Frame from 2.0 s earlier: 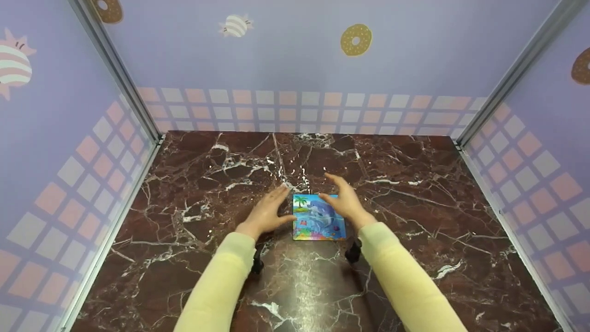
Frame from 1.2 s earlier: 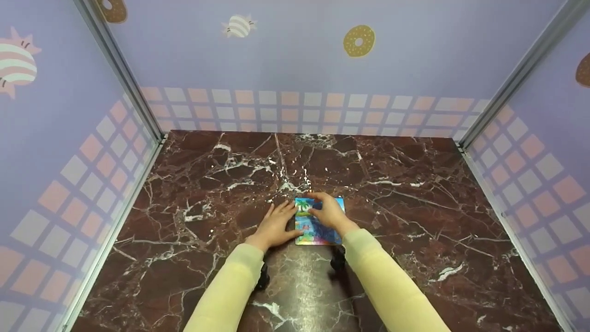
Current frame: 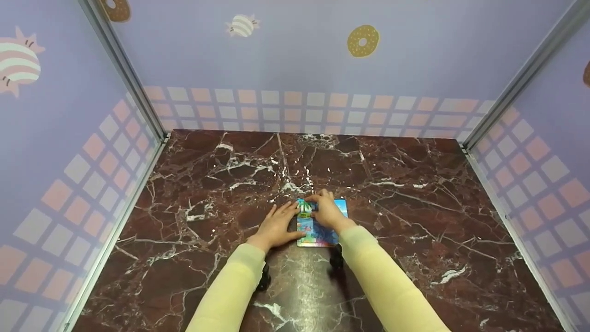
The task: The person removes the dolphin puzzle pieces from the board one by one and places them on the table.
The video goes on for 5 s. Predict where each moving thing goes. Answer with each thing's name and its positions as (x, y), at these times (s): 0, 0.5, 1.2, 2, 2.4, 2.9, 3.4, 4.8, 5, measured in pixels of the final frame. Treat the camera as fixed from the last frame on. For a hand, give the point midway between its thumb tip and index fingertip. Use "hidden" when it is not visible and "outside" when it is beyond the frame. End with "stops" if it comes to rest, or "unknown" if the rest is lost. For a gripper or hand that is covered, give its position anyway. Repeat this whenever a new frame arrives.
palm tree puzzle piece: (305, 207) (305, 206) (307, 206) (341, 195) (361, 195) (366, 200) stops
right hand: (304, 202) (305, 203) (305, 201) (341, 188) (361, 188) (366, 193) (366, 195) (323, 197) (322, 200)

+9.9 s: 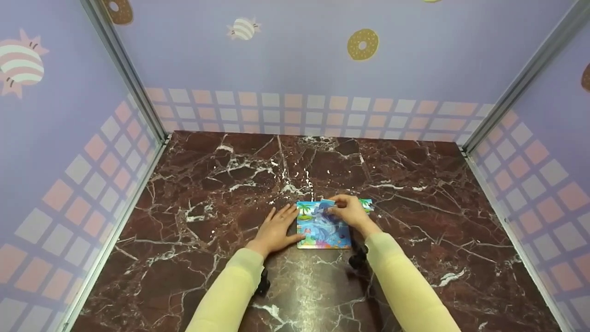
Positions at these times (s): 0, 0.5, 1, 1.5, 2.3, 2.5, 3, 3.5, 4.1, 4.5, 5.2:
blue sky and dolphin head puzzle piece: (326, 205) (344, 198) (375, 195) (386, 203) stops
right hand: (324, 203) (344, 193) (376, 190) (388, 197) (389, 199) (390, 199) (386, 191) (343, 197) (331, 206) stops

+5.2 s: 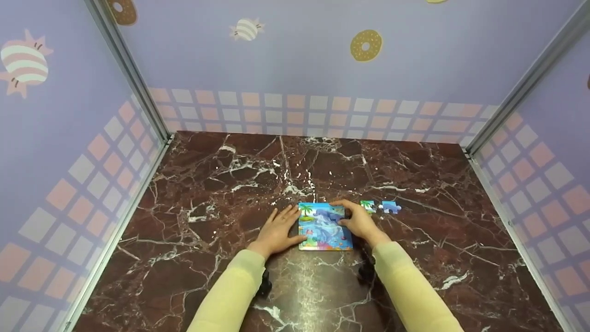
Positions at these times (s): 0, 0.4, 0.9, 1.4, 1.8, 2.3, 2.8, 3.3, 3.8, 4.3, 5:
light blue corner puzzle piece: (338, 210) (343, 209) (352, 208) (374, 204) (404, 202) (412, 208) stops
right hand: (330, 210) (334, 206) (349, 205) (371, 200) (403, 197) (413, 200) (410, 202) (415, 201) (394, 194) (347, 197) (314, 216)

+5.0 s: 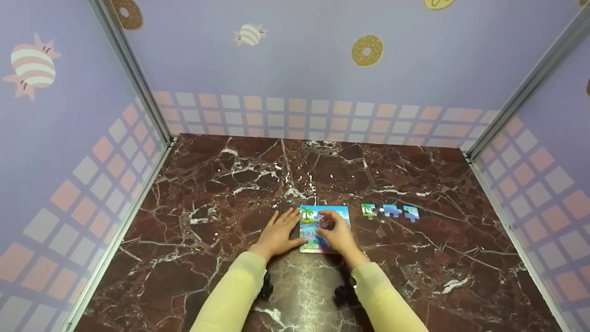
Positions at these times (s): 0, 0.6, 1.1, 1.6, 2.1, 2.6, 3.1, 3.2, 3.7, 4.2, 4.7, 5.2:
island shore and water puzzle piece: (308, 228) (309, 228) (309, 227) (310, 227) (311, 226) (319, 222) (340, 220) (344, 220) (369, 227) (373, 229) stops
right hand: (315, 218) (309, 225) (310, 225) (311, 223) (313, 218) (323, 213) (343, 212) (349, 213) (373, 220) (377, 220) stops

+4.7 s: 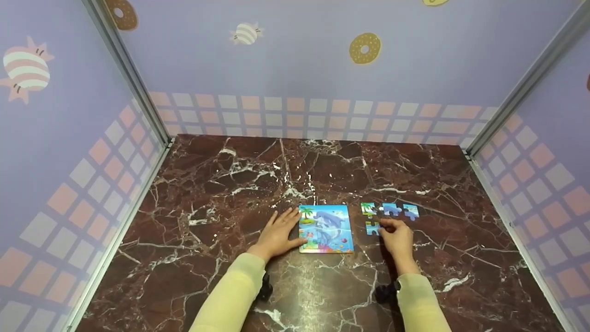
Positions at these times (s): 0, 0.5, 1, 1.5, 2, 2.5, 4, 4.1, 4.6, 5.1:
blue dolphin body puzzle piece: (325, 228) (325, 228) (325, 228) (325, 228) (326, 228) (326, 227) (351, 220) (358, 220) (383, 221) (399, 226)
right hand: (377, 220) (378, 217) (350, 215) (326, 224) (323, 228) (324, 228) (351, 219) (357, 219) (382, 217) (399, 221)

